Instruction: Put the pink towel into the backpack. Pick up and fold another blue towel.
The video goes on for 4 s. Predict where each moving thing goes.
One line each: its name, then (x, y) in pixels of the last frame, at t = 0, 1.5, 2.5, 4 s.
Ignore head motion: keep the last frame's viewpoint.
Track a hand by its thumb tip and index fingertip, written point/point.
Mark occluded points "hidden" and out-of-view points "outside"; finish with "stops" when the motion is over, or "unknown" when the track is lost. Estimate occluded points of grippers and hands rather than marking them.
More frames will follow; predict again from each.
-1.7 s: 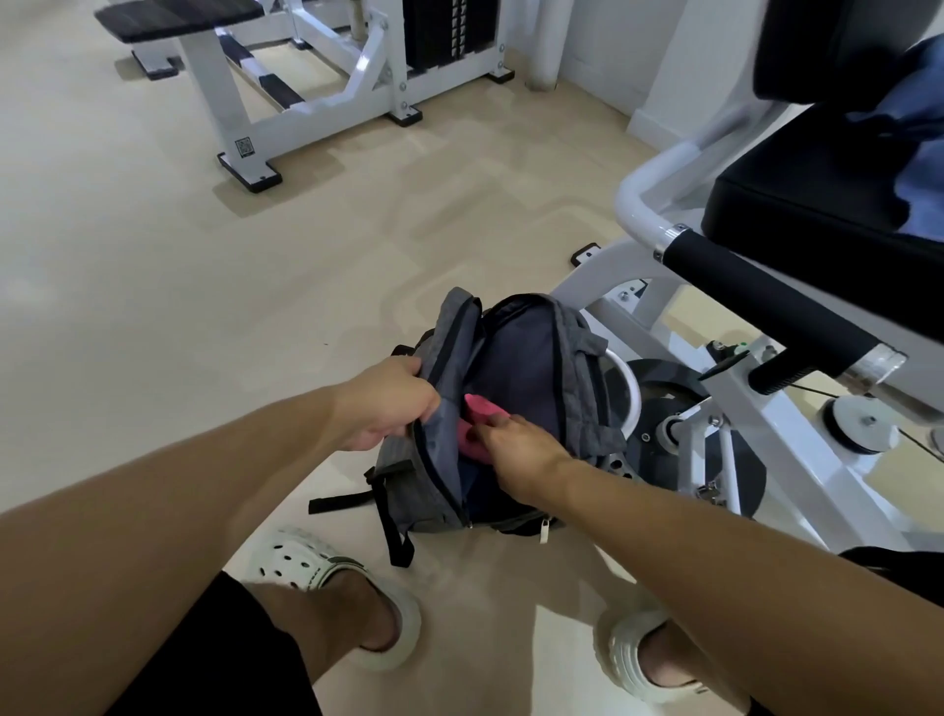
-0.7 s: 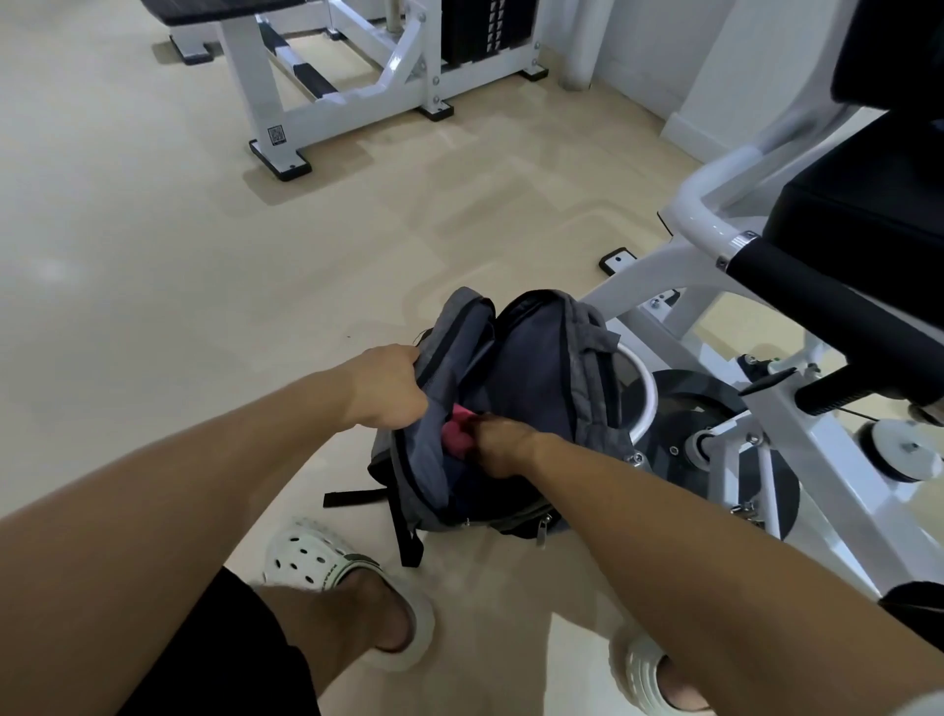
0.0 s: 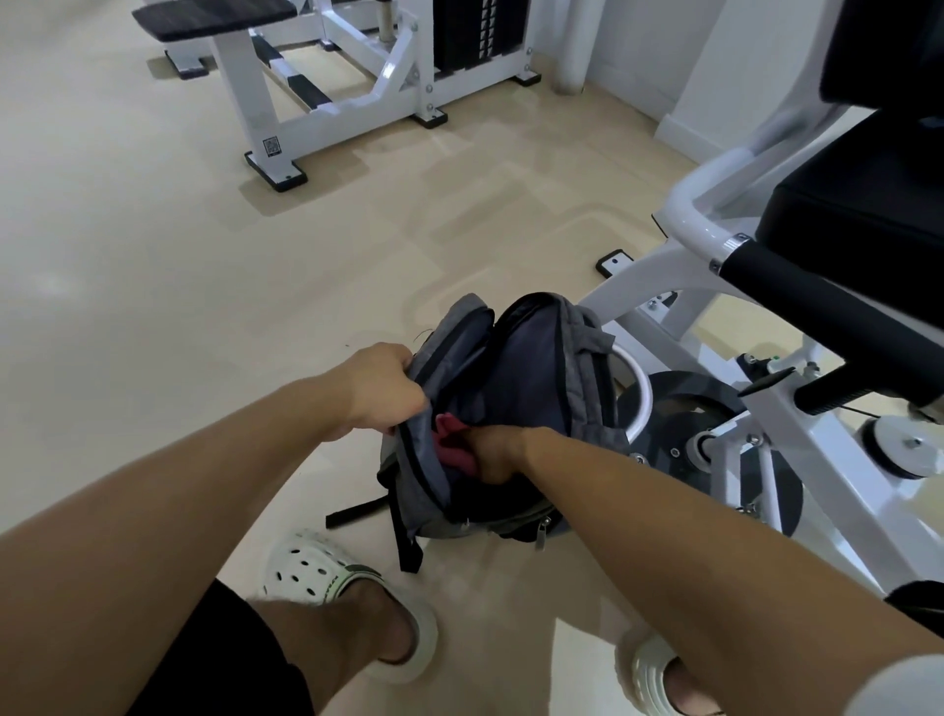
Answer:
gray backpack: (501, 421) (527, 476) stops
pink towel: (453, 444) (534, 456) stops
blue towel: outside outside (700, 228) (594, 277)
left hand: (412, 407)/(421, 395) (791, 262)/(766, 191) (706, 170)/(693, 227) (505, 198)/(484, 146)
right hand: (456, 462)/(443, 433) outside (790, 308)/(822, 282) (578, 369)/(599, 371)

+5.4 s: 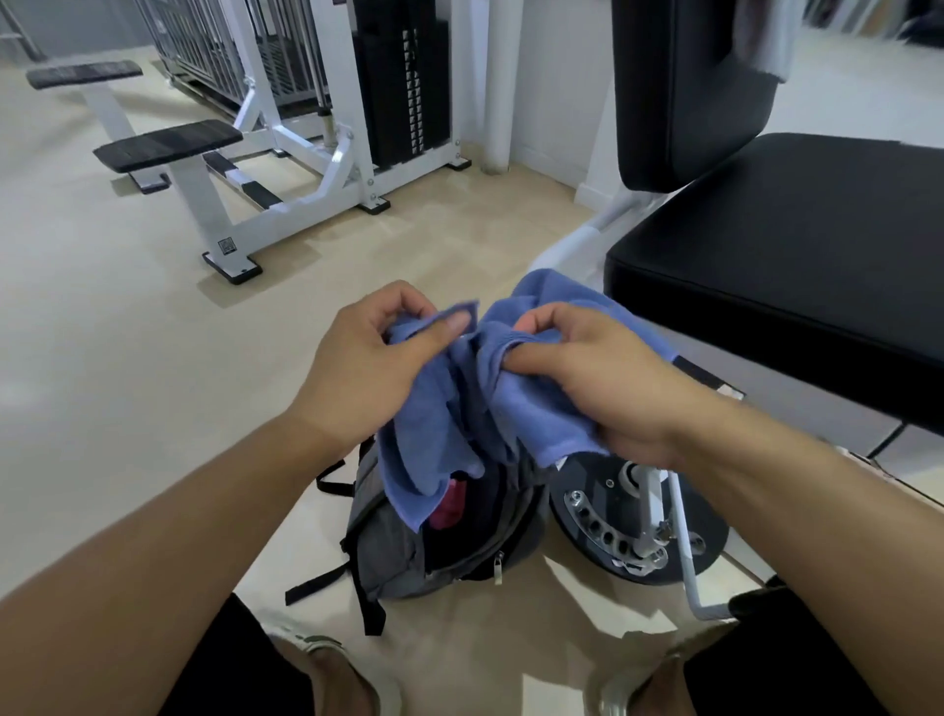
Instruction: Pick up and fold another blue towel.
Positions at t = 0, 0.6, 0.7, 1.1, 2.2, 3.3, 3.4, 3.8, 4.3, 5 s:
blue towel: (479, 384) (462, 399) (462, 401) (473, 431) (499, 463) (428, 428) (428, 427) (459, 431) (657, 447) (750, 374)
left hand: (466, 322)/(436, 336) (431, 298)/(437, 323) (437, 303)/(445, 337) (448, 323)/(458, 347) (479, 340)/(478, 363) (390, 274)/(411, 275) (387, 275)/(410, 277) (451, 261)/(473, 264) (679, 13)/(729, 29) (641, 107)/(679, 120)
right hand: (499, 356)/(508, 352) (512, 370)/(471, 327) (507, 365)/(486, 348) (484, 346)/(484, 361) (484, 342)/(487, 359) (463, 448)/(478, 457) (470, 464)/(488, 465) (473, 483)/(481, 495) (839, 523)/(864, 535) outside

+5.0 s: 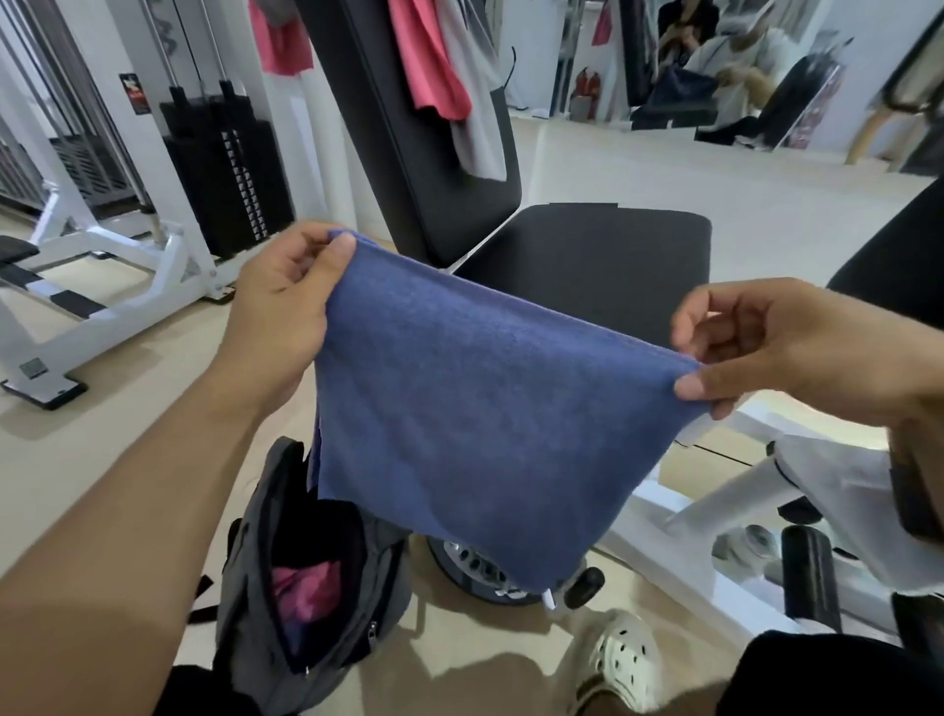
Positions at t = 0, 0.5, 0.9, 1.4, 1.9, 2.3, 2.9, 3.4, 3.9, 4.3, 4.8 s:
blue towel: (479, 413) (406, 428) (504, 393) (520, 389) (524, 399) (504, 398) (456, 405) (453, 412) (448, 413) (410, 455) (239, 586)
left hand: (347, 235)/(372, 244) (297, 257)/(312, 261) (327, 264)/(334, 268) (352, 256)/(354, 263) (366, 278)/(369, 284) (427, 258)/(424, 264) (410, 299)/(414, 290) (402, 300)/(414, 297) (419, 362)/(420, 349) (356, 425)/(367, 408) (277, 474)/(295, 455)
right hand: (685, 398)/(685, 367) (552, 464)/(579, 485) (681, 196)/(690, 178) (608, 254)/(606, 238) (588, 271)/(608, 275) (508, 241)/(517, 240) (445, 298)/(442, 296) (429, 306)/(423, 301) (424, 358)/(420, 313) (359, 471)/(389, 385) (299, 544)/(325, 494)

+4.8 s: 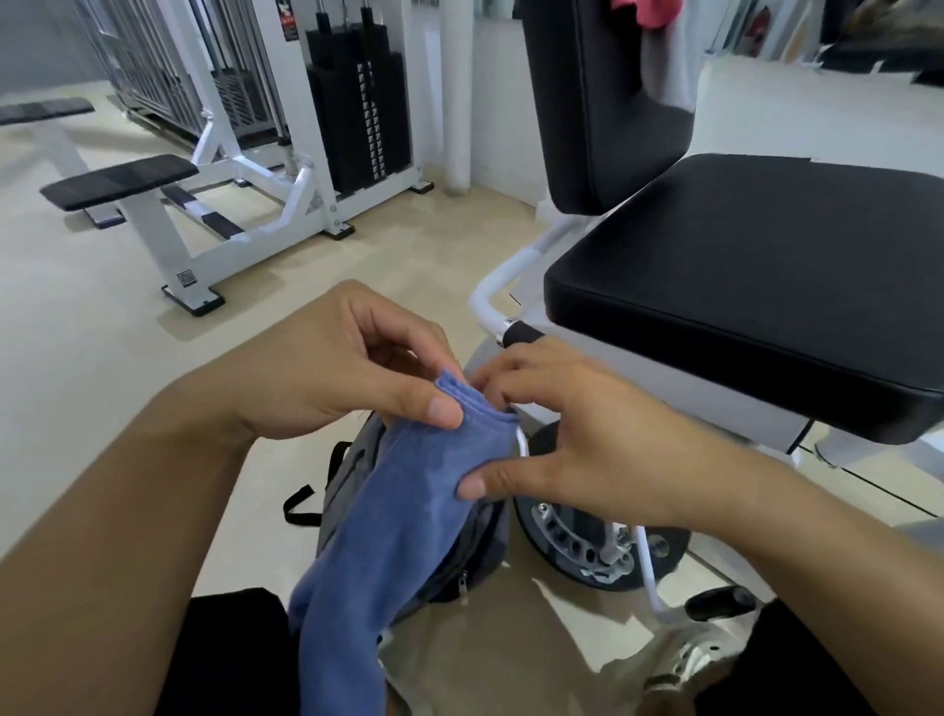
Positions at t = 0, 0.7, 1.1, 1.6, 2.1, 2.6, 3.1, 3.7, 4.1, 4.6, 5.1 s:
blue towel: (398, 524) (578, 468) (625, 467) (631, 439) (651, 371) (638, 346) (617, 361) (602, 368) (600, 344) (517, 450) (509, 390)
left hand: (465, 415)/(470, 396) (560, 355)/(558, 344) (573, 458)/(586, 404) (525, 426)/(577, 436) (498, 401)/(509, 416) (467, 310)/(482, 325) (487, 261)/(506, 278) (563, 250)/(568, 279) (541, 226)/(574, 267) (546, 398)/(527, 362) (505, 351)/(470, 332)
right hand: (453, 492)/(474, 442) (556, 397)/(597, 409) (594, 341)/(605, 373) (706, 265)/(697, 320) (797, 214)/(771, 265) (813, 226)/(787, 261) (710, 230)/(711, 251) (585, 259)/(595, 266) (538, 345)/(577, 262) (559, 396)/(545, 298) (583, 436)/(590, 381)

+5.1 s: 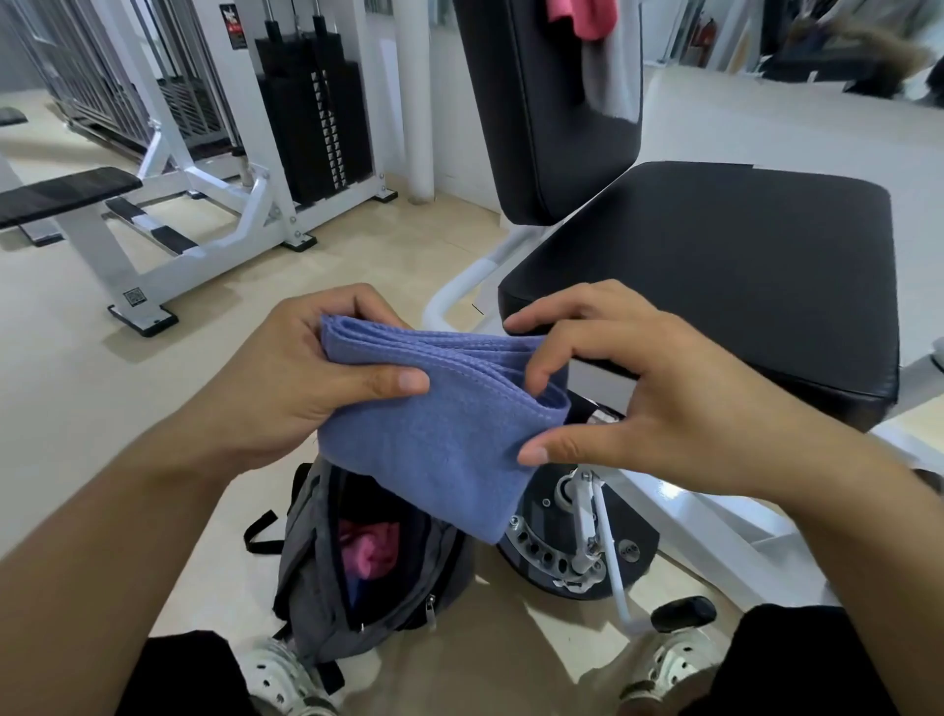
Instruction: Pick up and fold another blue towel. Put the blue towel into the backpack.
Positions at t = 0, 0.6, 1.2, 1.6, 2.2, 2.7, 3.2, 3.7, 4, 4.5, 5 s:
gray backpack: (369, 558) (369, 558) (369, 558) (369, 558) (369, 558) (369, 558) (369, 558) (369, 558) (369, 558) (313, 544) (337, 525)
blue towel: (445, 421) (466, 433) (497, 380) (519, 347) (516, 345) (522, 363) (465, 379) (379, 434) (357, 458) (394, 509) (380, 510)
left hand: (435, 382)/(405, 358) (449, 416)/(393, 369) (464, 364)/(477, 344) (464, 355)/(474, 312) (439, 344)/(469, 322) (489, 339)/(473, 340) (475, 370)/(486, 358) (350, 410)/(387, 425) (339, 418)/(348, 429) (348, 490)/(336, 480) (331, 504)/(344, 500)
right hand: (523, 466)/(531, 406) (524, 427)/(512, 326) (542, 354)/(511, 327) (566, 355)/(545, 298) (594, 345)/(570, 326) (626, 361)/(596, 378) (500, 451)/(478, 357) (446, 459)/(417, 407) (400, 471)/(402, 455) (400, 485)/(423, 493) (386, 489)/(394, 492)

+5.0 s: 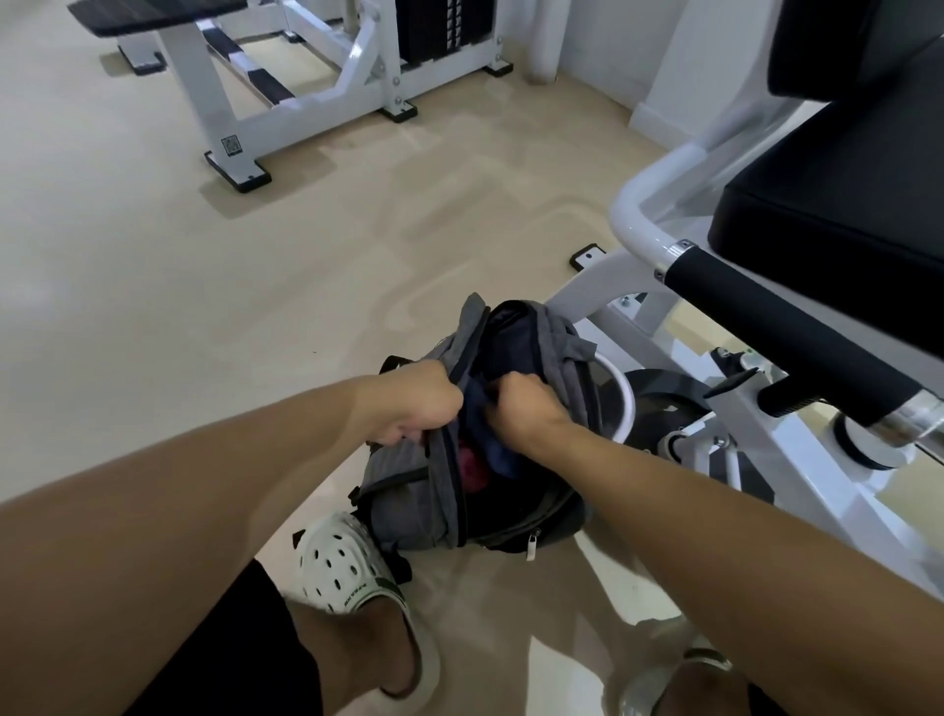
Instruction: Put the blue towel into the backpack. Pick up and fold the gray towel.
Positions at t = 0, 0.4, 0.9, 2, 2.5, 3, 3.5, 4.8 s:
gray backpack: (475, 443) (483, 436) (480, 433) (510, 431) stops
blue towel: (484, 425) (468, 427) (458, 427) (488, 431) (488, 431) (488, 431) hidden hidden
left hand: (444, 411)/(457, 409) (425, 409)/(442, 397) (407, 420)/(421, 406) (740, 237)/(767, 217) outside outside outside outside
right hand: (491, 405)/(496, 408) (477, 456)/(472, 403) (482, 431)/(466, 395) (842, 225)/(873, 122) outside outside outside outside

